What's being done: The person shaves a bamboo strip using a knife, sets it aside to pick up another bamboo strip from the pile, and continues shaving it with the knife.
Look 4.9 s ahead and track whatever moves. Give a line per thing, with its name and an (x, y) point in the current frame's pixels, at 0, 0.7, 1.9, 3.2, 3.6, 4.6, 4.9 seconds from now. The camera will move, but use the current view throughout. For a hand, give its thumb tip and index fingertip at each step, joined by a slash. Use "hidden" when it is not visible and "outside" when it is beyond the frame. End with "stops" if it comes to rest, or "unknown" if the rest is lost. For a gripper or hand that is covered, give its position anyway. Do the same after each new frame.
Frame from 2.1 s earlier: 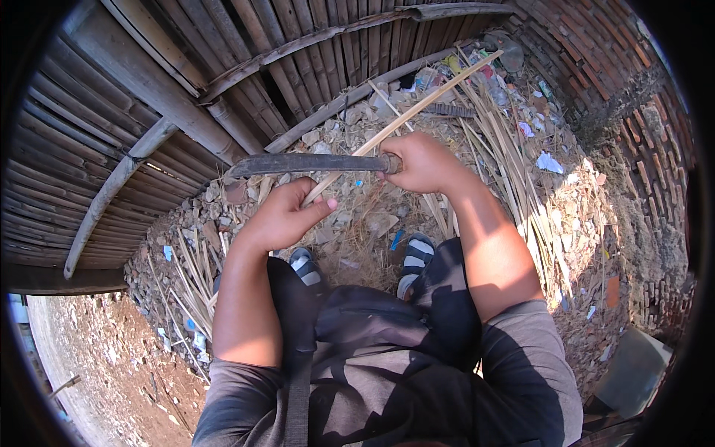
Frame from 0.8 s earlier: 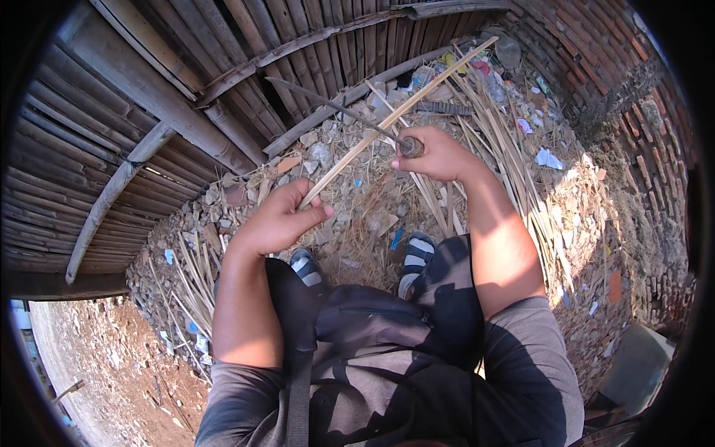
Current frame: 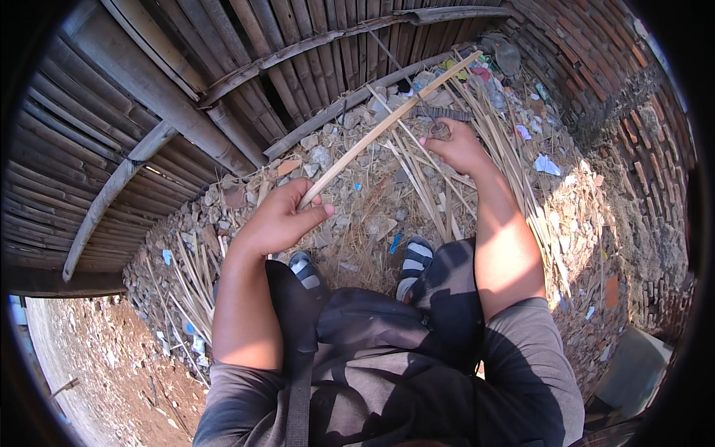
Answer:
long pale bamboo strip: (351, 154) (349, 154) (350, 151) (344, 158) (343, 162) (322, 165) (313, 147)
long dark-bladed knife: (409, 82) (392, 90) (360, 119) (360, 121) (361, 124) (417, 77) (421, 65)
left hand: (333, 211)/(317, 209) (331, 210)/(314, 209) (329, 204)/(316, 203) (330, 207)/(315, 204) (332, 210)/(314, 202) (309, 206)/(289, 208) (296, 184)/(282, 188)
right hand: (416, 148)/(424, 131) (414, 153)/(420, 137) (403, 166)/(410, 153) (402, 169)/(407, 151) (402, 168)/(410, 154) (429, 141)/(439, 130) (435, 123)/(448, 111)

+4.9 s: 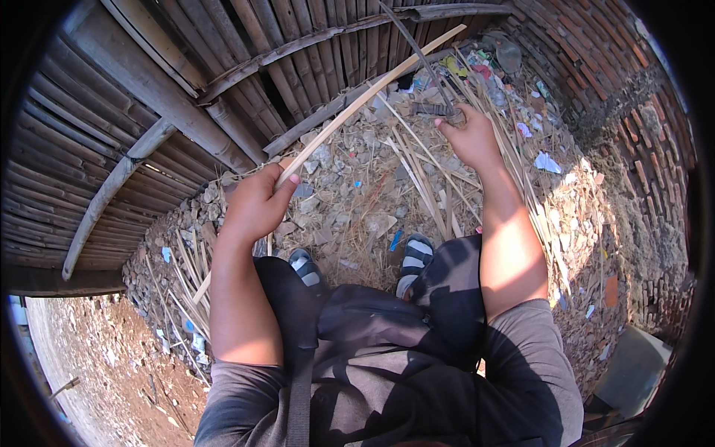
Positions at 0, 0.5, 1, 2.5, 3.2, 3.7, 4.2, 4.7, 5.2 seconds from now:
long pale bamboo strip: (315, 143) (337, 148) (347, 147) (341, 148) (344, 153) (339, 154) (335, 141) (336, 140) (334, 149)
long dark-bladed knife: (425, 61) (398, 85) (422, 73) (402, 67) (401, 68) (414, 73) (358, 99) (336, 113) (391, 83)
left hand: (298, 180)/(284, 184) (320, 191)/(299, 187) (331, 189)/(308, 187) (329, 195)/(304, 194) (329, 199)/(309, 192) (322, 196)/(305, 192) (315, 187)/(298, 183) (321, 187)/(299, 187) (316, 194)/(301, 187)
right hand: (438, 120)/(451, 108) (420, 140)/(428, 125) (431, 130)/(440, 114) (422, 131)/(432, 119) (420, 128)/(431, 118) (430, 129)/(438, 119) (400, 143)/(405, 127) (392, 150)/(399, 134) (412, 137)/(421, 121)

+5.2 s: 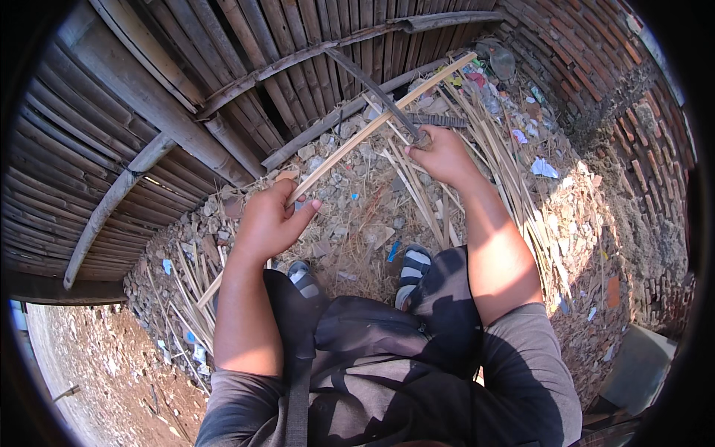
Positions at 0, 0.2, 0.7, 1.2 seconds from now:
long dark-bladed knife: (383, 96) (333, 131) (380, 104) (335, 140)
right hand: (405, 149)/(414, 133) (381, 169)/(388, 152) (409, 155)/(416, 142) (390, 178)/(391, 161)

